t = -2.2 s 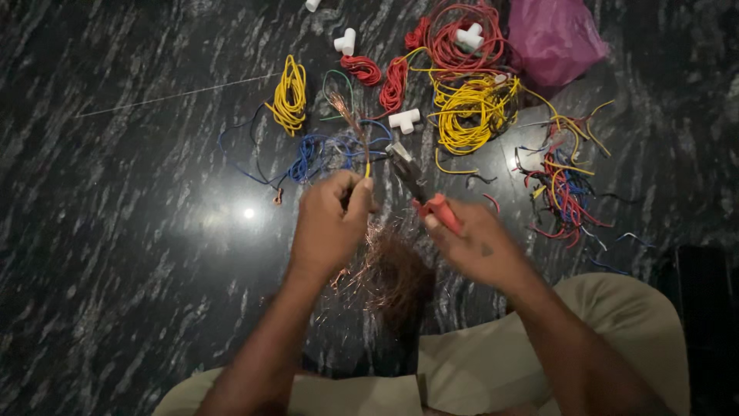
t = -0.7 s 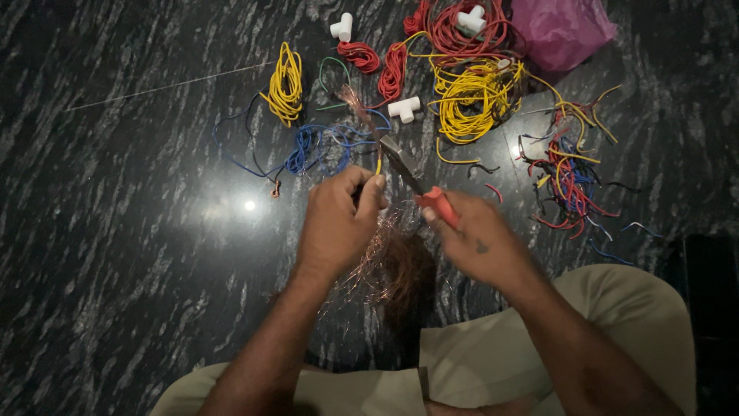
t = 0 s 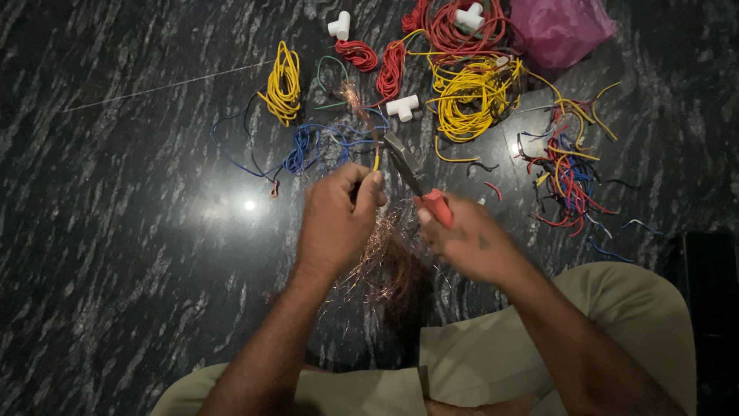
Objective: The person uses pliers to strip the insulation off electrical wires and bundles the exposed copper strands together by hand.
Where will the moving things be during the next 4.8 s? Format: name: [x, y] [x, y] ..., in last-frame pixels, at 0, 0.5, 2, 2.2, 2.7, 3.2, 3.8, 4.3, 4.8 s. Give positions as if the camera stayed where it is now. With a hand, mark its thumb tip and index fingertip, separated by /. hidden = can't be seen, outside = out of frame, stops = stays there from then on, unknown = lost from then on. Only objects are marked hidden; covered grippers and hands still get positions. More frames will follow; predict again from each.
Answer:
red-handled pliers: [423, 195] [456, 166] [450, 187] [420, 200] [426, 215] [434, 202] [425, 194] stops
yellow wire with frayed copper end: [376, 159] [401, 178] [260, 158] [273, 153] [282, 154] [320, 154] [373, 164] stops
left hand: [376, 174]/[376, 193] [400, 193]/[395, 201] [260, 168]/[266, 186] [276, 165]/[283, 183] [285, 163]/[292, 183] [319, 166]/[323, 181] [371, 180]/[368, 184] stops
right hand: [421, 218]/[415, 213] [447, 188]/[448, 198] [449, 207]/[451, 211] [416, 222]/[426, 217] [434, 242]/[431, 208] [435, 226]/[432, 224] [421, 214]/[419, 202] stops

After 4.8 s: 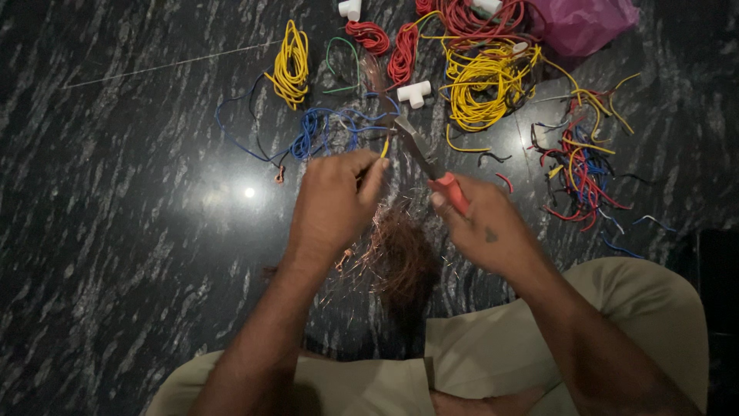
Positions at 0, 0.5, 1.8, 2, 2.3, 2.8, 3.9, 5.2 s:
red-handled pliers: [440, 178] [463, 158] [442, 204] [454, 191] [444, 179] [442, 179] [440, 177] [564, 108]
yellow wire with frayed copper end: [386, 147] [405, 157] [309, 134] [337, 139] [380, 149] [388, 152] [382, 148] [407, 208]
left hand: [385, 162]/[380, 169] [404, 170]/[393, 179] [308, 145]/[312, 161] [333, 150]/[334, 166] [378, 165]/[366, 176] [386, 168]/[376, 179] [381, 160]/[380, 172] [404, 223]/[405, 230]
right hand: [434, 199]/[432, 183] [457, 184]/[448, 178] [454, 223]/[441, 210] [455, 215]/[460, 215] [438, 199]/[434, 188] [438, 197]/[436, 183] [437, 198]/[439, 189] [541, 119]/[539, 121]

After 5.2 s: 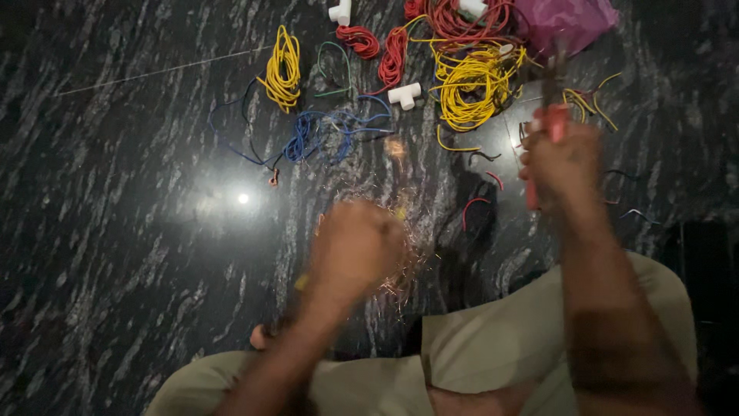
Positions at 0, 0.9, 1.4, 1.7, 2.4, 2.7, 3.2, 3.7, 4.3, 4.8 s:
red-handled pliers: [552, 111] [430, 199] [444, 197] [430, 187] [485, 140] [578, 102] [454, 200] [452, 197] [432, 193] [432, 189]
yellow wire with frayed copper end: [401, 211] [292, 135] [338, 142] [364, 157] [381, 174] [310, 165] [284, 132] [344, 144] [375, 162] [376, 162]
left hand: [397, 227]/[399, 233] [293, 147]/[301, 166] [336, 157]/[332, 174] [365, 168]/[357, 178] [376, 190]/[359, 207] [305, 176]/[303, 191] [286, 142]/[292, 157] [343, 157]/[342, 170] [376, 175]/[363, 189] [373, 178]/[368, 193]
right hand: [531, 122]/[529, 124] [431, 219]/[430, 209] [448, 222]/[446, 220] [431, 207]/[427, 199] [463, 153]/[465, 174] [549, 115]/[544, 128] [454, 218]/[470, 219] [452, 218]/[453, 219] [430, 210]/[428, 200] [430, 209]/[429, 196]

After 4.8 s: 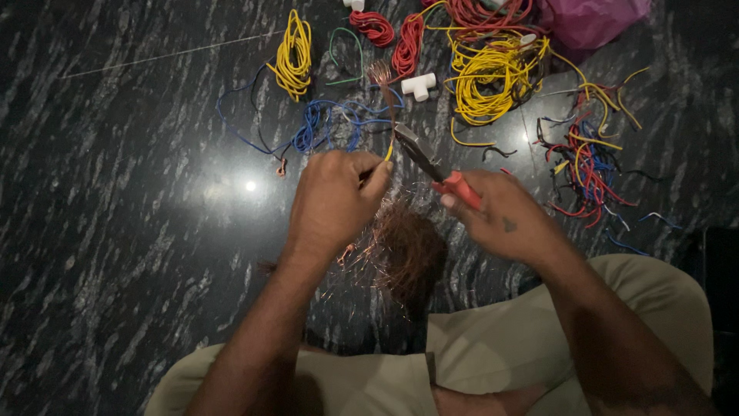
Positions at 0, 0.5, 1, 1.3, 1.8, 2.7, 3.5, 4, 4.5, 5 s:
red-handled pliers: [446, 180] [449, 178] [470, 171] [443, 186] [441, 187] [562, 115] [461, 205] [476, 198] [450, 183] [449, 182]
yellow wire with frayed copper end: [389, 150] [387, 153] [389, 157] [390, 155] [389, 155] [330, 147] [271, 118] [336, 127] [389, 150] [392, 151]
left hand: [386, 167]/[380, 183] [381, 170]/[371, 182] [386, 172]/[374, 185] [386, 171]/[380, 177] [387, 169]/[381, 181] [321, 163]/[324, 176] [273, 130]/[281, 147] [333, 139]/[339, 151] [388, 165]/[375, 178] [391, 167]/[380, 188]
right hand: [444, 201]/[443, 188] [448, 193]/[446, 189] [471, 187]/[463, 193] [442, 204]/[449, 215] [440, 205]/[440, 211] [543, 128]/[540, 134] [463, 226]/[472, 230] [472, 220]/[472, 225] [447, 205]/[440, 201] [442, 203]/[438, 196]

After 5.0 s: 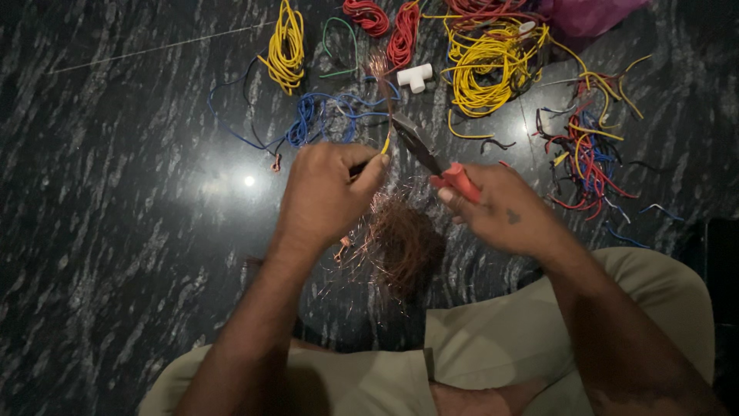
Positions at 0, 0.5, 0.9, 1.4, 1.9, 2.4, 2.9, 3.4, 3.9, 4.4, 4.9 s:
red-handled pliers: [445, 174] [443, 172] [536, 110] [562, 121] [441, 204] [457, 177] [445, 178] [449, 174] [553, 118] [581, 117] [483, 191]
yellow wire with frayed copper end: [386, 143] [386, 137] [425, 189] [277, 126] [306, 122] [369, 137] [387, 146] [387, 142] [313, 131] [248, 118] [287, 108]
left hand: [385, 159]/[375, 181] [384, 153]/[379, 168] [416, 203]/[405, 215] [278, 143]/[282, 154] [303, 135]/[310, 150] [366, 151]/[362, 163] [386, 162]/[372, 177] [388, 158]/[379, 172] [310, 145]/[314, 160] [247, 131]/[254, 143] [285, 120]/[292, 138]
right hand: [438, 196]/[433, 188] [437, 192]/[435, 193] [520, 113]/[514, 121] [545, 153]/[537, 152] [451, 226]/[441, 213] [453, 198]/[452, 196] [438, 196]/[434, 198] [442, 193]/[442, 191] [543, 134]/[537, 140] [575, 130]/[571, 135] [483, 214]/[484, 205]

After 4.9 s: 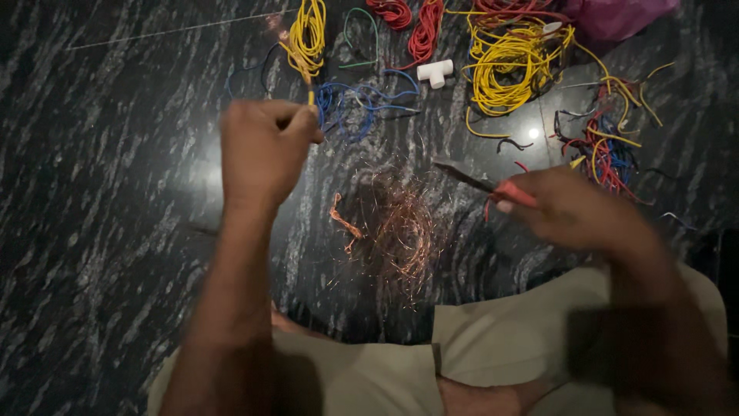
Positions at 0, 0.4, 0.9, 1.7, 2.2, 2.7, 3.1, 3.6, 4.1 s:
red-handled pliers: [498, 191] [498, 188] [469, 172] [467, 175] [468, 173] [471, 171] [576, 111] [537, 161] [473, 204]
yellow wire with frayed copper end: [311, 97] [346, 104] [408, 136] [414, 143] [414, 141] [415, 135] [403, 151] [321, 114] [350, 112]
left hand: [308, 108]/[314, 127] [342, 119]/[345, 132] [404, 150]/[396, 159] [411, 155]/[402, 167] [411, 153]/[406, 167] [413, 148]/[405, 161] [393, 164]/[378, 180] [318, 127]/[321, 142] [347, 124]/[348, 135]
right hand: [498, 213]/[498, 205] [492, 207]/[492, 202] [469, 191]/[459, 190] [461, 194]/[456, 190] [463, 190]/[460, 186] [464, 190]/[460, 192] [547, 123]/[542, 131] [540, 177]/[532, 179] [485, 223]/[482, 215]

